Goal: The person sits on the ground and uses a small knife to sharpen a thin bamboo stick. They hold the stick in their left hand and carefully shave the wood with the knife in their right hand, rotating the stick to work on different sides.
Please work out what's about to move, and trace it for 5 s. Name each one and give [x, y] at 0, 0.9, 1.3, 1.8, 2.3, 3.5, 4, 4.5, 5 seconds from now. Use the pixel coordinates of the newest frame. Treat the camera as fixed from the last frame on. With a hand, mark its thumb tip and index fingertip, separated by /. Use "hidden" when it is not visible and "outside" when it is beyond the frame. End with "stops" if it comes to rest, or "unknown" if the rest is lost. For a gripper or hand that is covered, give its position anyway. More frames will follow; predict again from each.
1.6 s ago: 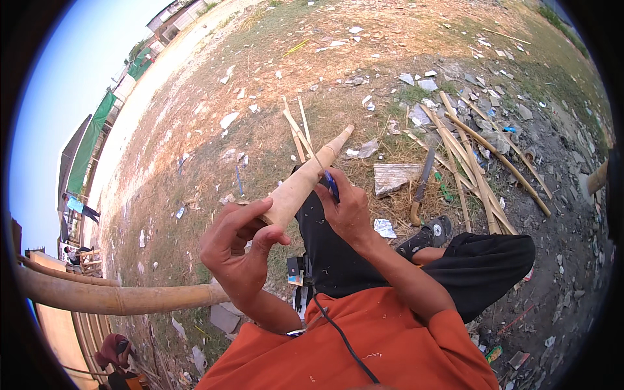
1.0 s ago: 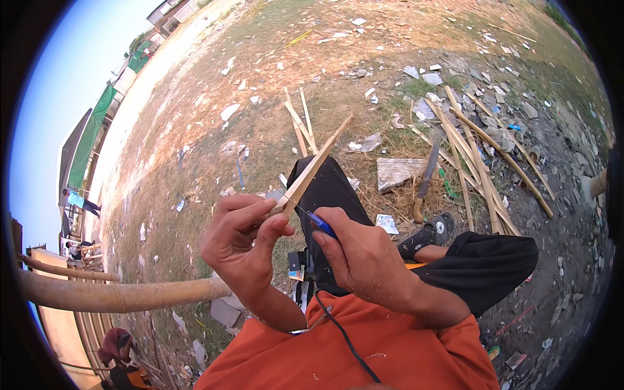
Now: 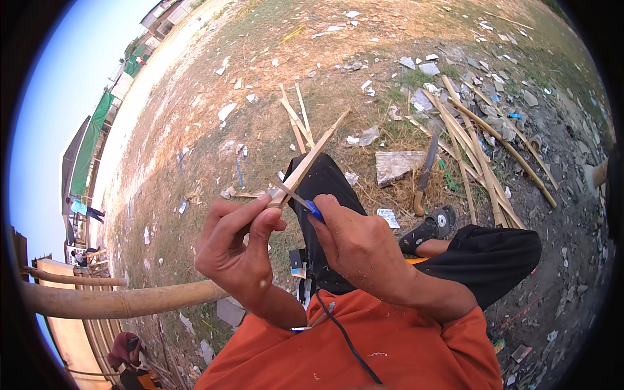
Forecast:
flat bamboo stick: [308, 162] [292, 168] [288, 169] [294, 163] [297, 160] [295, 147] [304, 155] stops
small blue-handled knife: [306, 204] [335, 168] [322, 214] [290, 205] [296, 193] [374, 171] [319, 174] [295, 210] [310, 189]
left hand: [269, 207]/[262, 198] [252, 202]/[242, 191] [259, 201]/[248, 189] [251, 203]/[248, 194] [249, 201]/[245, 194] [242, 195]/[239, 174] [262, 199]/[252, 188] [263, 198]/[253, 188] [262, 197]/[257, 187]
right hand: [317, 223]/[321, 209] [339, 183]/[346, 181] [324, 230]/[335, 223] [296, 224]/[308, 219] [301, 209]/[312, 205] [374, 178]/[377, 177] [322, 191]/[336, 191] [305, 233]/[316, 226] [317, 204]/[330, 203]

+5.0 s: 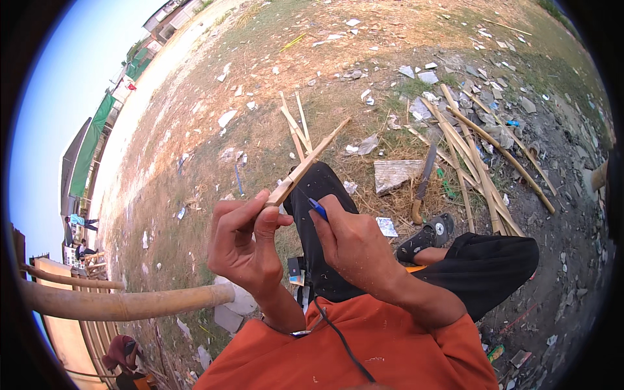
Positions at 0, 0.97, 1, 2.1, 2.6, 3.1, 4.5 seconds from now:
flat bamboo stick: [305, 166] [303, 172] [304, 172] [301, 181] [298, 175] [300, 173] [295, 177]
small blue-handled knife: [311, 201] [331, 167] [329, 165] [312, 205] [335, 171] [393, 185] [313, 196]
left hand: [264, 209]/[260, 199] [264, 220]/[256, 209] [264, 219]/[256, 208] [257, 226]/[251, 213] [255, 221]/[244, 209] [248, 228]/[236, 209] [254, 220]/[238, 212]
right hand: [317, 216]/[330, 215] [334, 175]/[341, 176] [332, 175]/[338, 175] [315, 222]/[329, 218] [336, 180]/[346, 182] [389, 186]/[394, 185] [317, 206]/[326, 205]

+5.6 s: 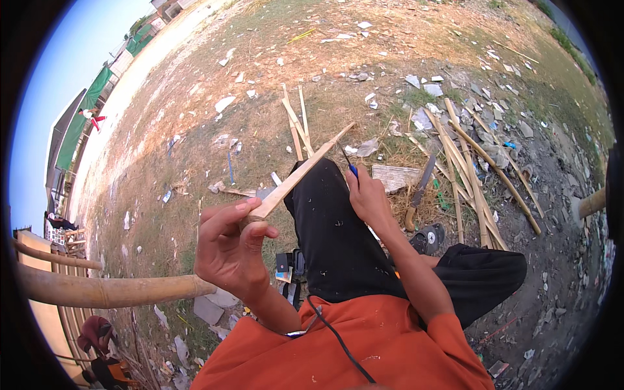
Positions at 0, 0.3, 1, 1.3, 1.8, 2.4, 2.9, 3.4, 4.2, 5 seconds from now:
flat bamboo stick: [297, 175] [300, 178] [290, 176] [287, 180] [302, 181] [294, 175] [290, 174] [293, 176] [245, 177] [244, 158]
small blue-handled knife: [350, 166] [302, 219] [300, 201] [304, 198] [330, 187] [328, 171] [322, 180] [301, 199] [306, 162] [299, 279]
left hand: [254, 221]/[238, 204] [263, 222]/[245, 209] [243, 218]/[229, 204] [247, 218]/[231, 207] [264, 222]/[248, 208] [246, 221]/[240, 199] [241, 222]/[235, 199] [244, 214]/[240, 198] [206, 167]/[204, 157] [174, 131]/[179, 126]
right hand: [350, 174]/[356, 177] [305, 236]/[317, 230] [303, 215]/[315, 213] [308, 211]/[320, 213] [331, 194]/[342, 196] [337, 177]/[342, 177] [321, 197]/[327, 190] [309, 213]/[317, 209] [309, 178]/[317, 179] [282, 309]/[291, 305]

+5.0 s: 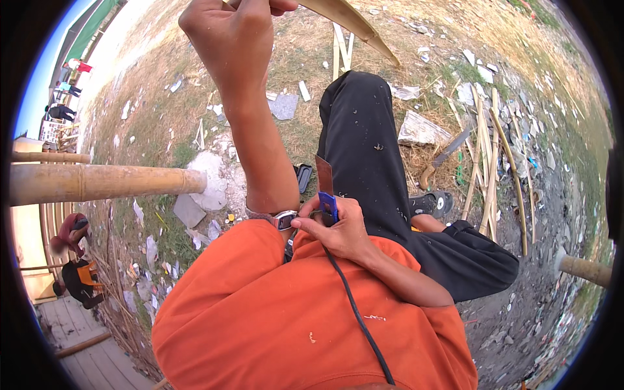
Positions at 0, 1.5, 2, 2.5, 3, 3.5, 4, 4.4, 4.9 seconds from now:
flat bamboo stick: [349, 19] [362, 7] [376, 40] [353, 39] [385, 45] [382, 45] [408, 46] [413, 51] [396, 64]
small blue-handled knife: [327, 193] [317, 210] [350, 89] [360, 88] [382, 85] [395, 84] [431, 118] [399, 98] [390, 101]
left hand: outside outside [297, 55]/[293, 42] [270, 57]/[269, 45] [329, 65]/[318, 51] [316, 61]/[308, 46] [374, 68]/[364, 46] [356, 74]/[346, 54] [349, 89]/[339, 70]
right hand: [296, 223]/[306, 222] [304, 223]/[317, 219] [353, 117]/[362, 110] [360, 105]/[371, 109] [380, 98]/[386, 100] [396, 89]/[400, 93] [427, 119]/[428, 127] [414, 113]/[403, 126] [383, 112]/[388, 126]

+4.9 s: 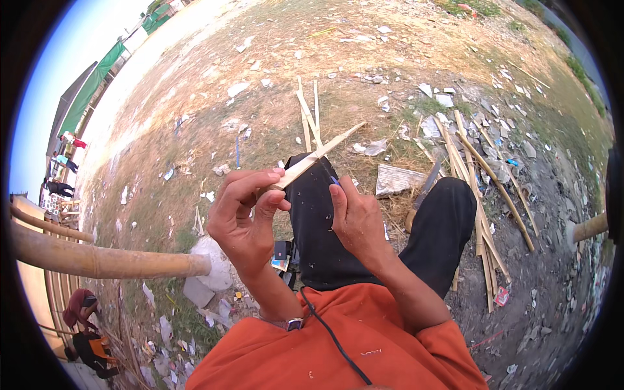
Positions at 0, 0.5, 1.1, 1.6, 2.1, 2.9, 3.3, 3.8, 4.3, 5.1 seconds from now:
flat bamboo stick: [313, 159] [311, 161] [319, 157] [324, 157] [328, 162] [332, 168] [335, 163] [341, 160] [338, 156] [319, 164]
small blue-handled knife: [332, 178] [326, 171] [326, 179] [351, 161] [345, 151] [336, 209] [334, 192] [357, 171] [354, 155] [354, 135]
left hand: [282, 191]/[274, 177] [277, 187]/[268, 172] [287, 185]/[276, 171] [281, 182]/[274, 167] [286, 185]/[279, 170] [305, 211]/[286, 191] [296, 199]/[280, 186] [303, 194]/[287, 181] [302, 191]/[284, 179] [280, 185]/[268, 177]
right hand: [328, 189]/[338, 198] [327, 180]/[335, 188] [332, 190]/[337, 190] [351, 171]/[359, 176] [347, 160]/[354, 162] [340, 232]/[346, 212] [338, 206]/[343, 198] [355, 183]/[361, 183] [357, 166]/[362, 166] [353, 147]/[357, 148]

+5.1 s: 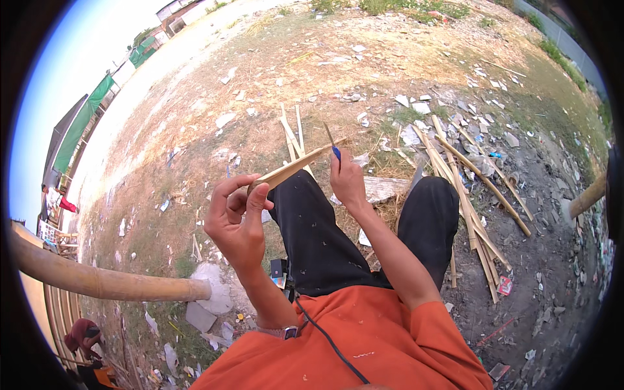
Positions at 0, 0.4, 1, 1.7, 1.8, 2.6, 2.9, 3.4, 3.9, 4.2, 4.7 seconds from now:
flat bamboo stick: [295, 166] [304, 162] [306, 156] [310, 157] [310, 159] [316, 152] [317, 144] [336, 144] [332, 160] [337, 158] [317, 164]
small blue-handled knife: [334, 147] [358, 175] [301, 197] [318, 186] [320, 188] [330, 179] [331, 173] [341, 176] [356, 176] [337, 198] [342, 183]
left hand: [264, 185]/[253, 179] [277, 188]/[264, 179] [271, 187]/[262, 176] [277, 186]/[271, 176] [277, 186]/[269, 177] [278, 183]/[273, 172] [280, 179]/[276, 167] [301, 182]/[294, 170] [300, 196]/[298, 184] [312, 193]/[309, 180] [297, 195]/[291, 183]
right hand: [334, 158]/[339, 159] [358, 181]/[361, 183] [308, 208]/[316, 216] [327, 191]/[329, 199] [328, 190]/[331, 198] [335, 186]/[338, 194] [335, 181]/[337, 189] [343, 181]/[344, 186] [354, 181]/[358, 187] [345, 203]/[348, 211] [341, 193]/[346, 202]

